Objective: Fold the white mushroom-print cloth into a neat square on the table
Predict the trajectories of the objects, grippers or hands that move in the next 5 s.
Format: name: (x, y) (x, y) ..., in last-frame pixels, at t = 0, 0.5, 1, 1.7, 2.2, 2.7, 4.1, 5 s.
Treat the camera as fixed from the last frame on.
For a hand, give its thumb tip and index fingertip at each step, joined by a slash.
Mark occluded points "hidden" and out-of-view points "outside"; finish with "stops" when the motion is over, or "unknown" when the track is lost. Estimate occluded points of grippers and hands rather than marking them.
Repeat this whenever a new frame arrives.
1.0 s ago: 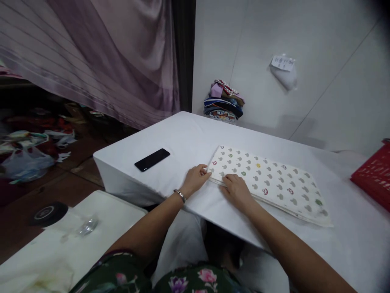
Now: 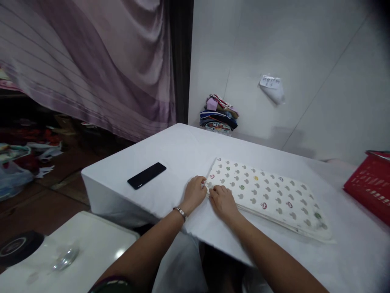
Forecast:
white mushroom-print cloth: (262, 192) (261, 190) (258, 187) (253, 188) (254, 185) stops
left hand: (203, 187)/(206, 181) (208, 188)/(209, 192) (211, 193)/(211, 197) (208, 191)/(212, 191) (210, 189)/(211, 189) (231, 187)/(233, 181) (232, 190)/(233, 183) (241, 199)/(241, 193)
right hand: (211, 196)/(209, 193) (230, 166)/(226, 166) (217, 160)/(220, 159) (215, 156)/(218, 153) (216, 169)/(218, 163) (304, 181)/(307, 181) (294, 196)/(299, 188) (301, 210)/(293, 205)

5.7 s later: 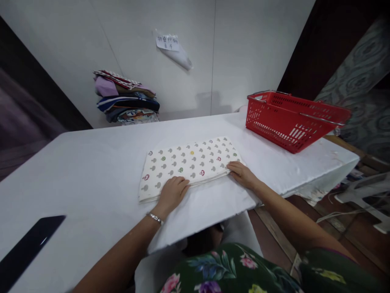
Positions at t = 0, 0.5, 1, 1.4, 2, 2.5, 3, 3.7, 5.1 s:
left hand: (188, 185)/(189, 183) (191, 186)/(193, 180) (193, 188)/(194, 184) (191, 188)/(196, 182) (190, 159)/(186, 152) (188, 153)/(184, 147) (187, 152)/(182, 147) (169, 157)/(163, 151) unknown
right hand: (231, 172)/(225, 167) (230, 172)/(225, 169) (231, 174)/(225, 171) (233, 175)/(226, 172) (207, 172)/(206, 163) (195, 160)/(196, 150) (190, 151)/(192, 145) (217, 149)/(220, 144) (234, 159)/(238, 161)

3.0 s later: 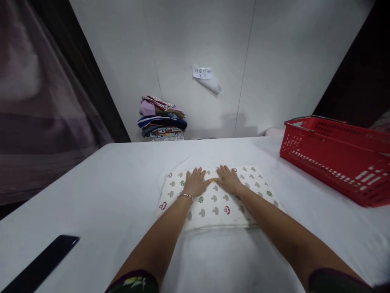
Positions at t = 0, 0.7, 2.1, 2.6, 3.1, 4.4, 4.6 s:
left hand: (211, 180)/(206, 171) (192, 182)/(186, 173) unknown
right hand: (215, 178)/(217, 170) (247, 180)/(249, 173) (271, 199)/(277, 202) (277, 203)/(278, 195) (256, 197)/(255, 184) (191, 185)/(194, 174) (210, 180)/(211, 170)

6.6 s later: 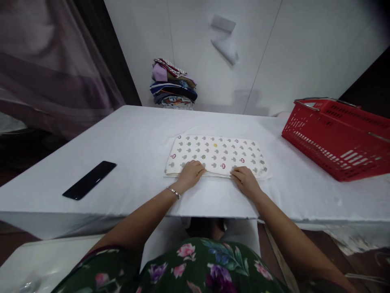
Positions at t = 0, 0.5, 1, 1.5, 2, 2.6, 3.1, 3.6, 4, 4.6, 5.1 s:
left hand: (205, 170)/(204, 173) (209, 174)/(209, 172) (210, 177)/(209, 175) (210, 173)/(208, 175) (219, 175)/(218, 179) (220, 175)/(221, 174) (219, 175)/(223, 169) (219, 171)/(223, 166) (221, 172)/(223, 171) (220, 172)/(224, 171) (218, 169)/(226, 165)
right hand: (233, 176)/(229, 174) (235, 173)/(232, 174) (231, 179)/(230, 175) (234, 175)/(229, 172) (233, 173)/(229, 170) (230, 177)/(227, 174) (232, 174)/(229, 171) (250, 176)/(244, 168) (262, 165)/(255, 159) (261, 166)/(254, 160) (263, 153)/(257, 148)

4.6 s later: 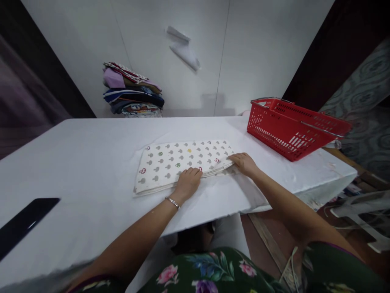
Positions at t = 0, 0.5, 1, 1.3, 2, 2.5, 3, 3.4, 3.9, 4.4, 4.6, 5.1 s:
left hand: (198, 178)/(201, 176) (195, 175)/(202, 170) (196, 179)/(203, 173) (187, 181)/(196, 174) (174, 181)/(186, 172) (169, 185)/(183, 176) (167, 187)/(183, 178) (168, 186)/(183, 179) (167, 190)/(183, 180) (172, 189)/(183, 181) (174, 189)/(184, 181) (176, 188)/(183, 183)
right hand: (234, 163)/(227, 159) (233, 151)/(228, 147) (239, 172)/(231, 167) (239, 171)/(231, 167) (240, 171)/(234, 168) (240, 173)/(229, 166) (219, 162)/(221, 155) (208, 150)/(211, 143) (199, 149)/(202, 142) (184, 153)/(187, 146) (165, 157)/(168, 147) (139, 174)/(141, 162)

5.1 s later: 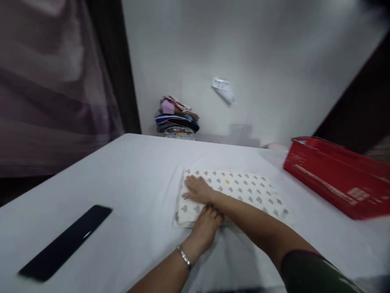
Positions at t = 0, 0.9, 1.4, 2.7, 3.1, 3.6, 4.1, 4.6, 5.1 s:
left hand: (218, 221)/(225, 216) (215, 211)/(216, 200) (199, 194)/(194, 186) (199, 194)/(194, 186) (201, 194)/(196, 186) (198, 189)/(197, 184) (201, 220)/(200, 209) (202, 220)/(202, 211) (204, 223)/(203, 210)
right hand: (185, 195)/(185, 182) (263, 190)/(263, 184) (266, 176)/(268, 179) (246, 179)/(245, 172) (258, 180)/(256, 177) (302, 201)/(295, 197) (300, 216)/(295, 220) (288, 208)/(291, 215) (292, 209)/(291, 207)

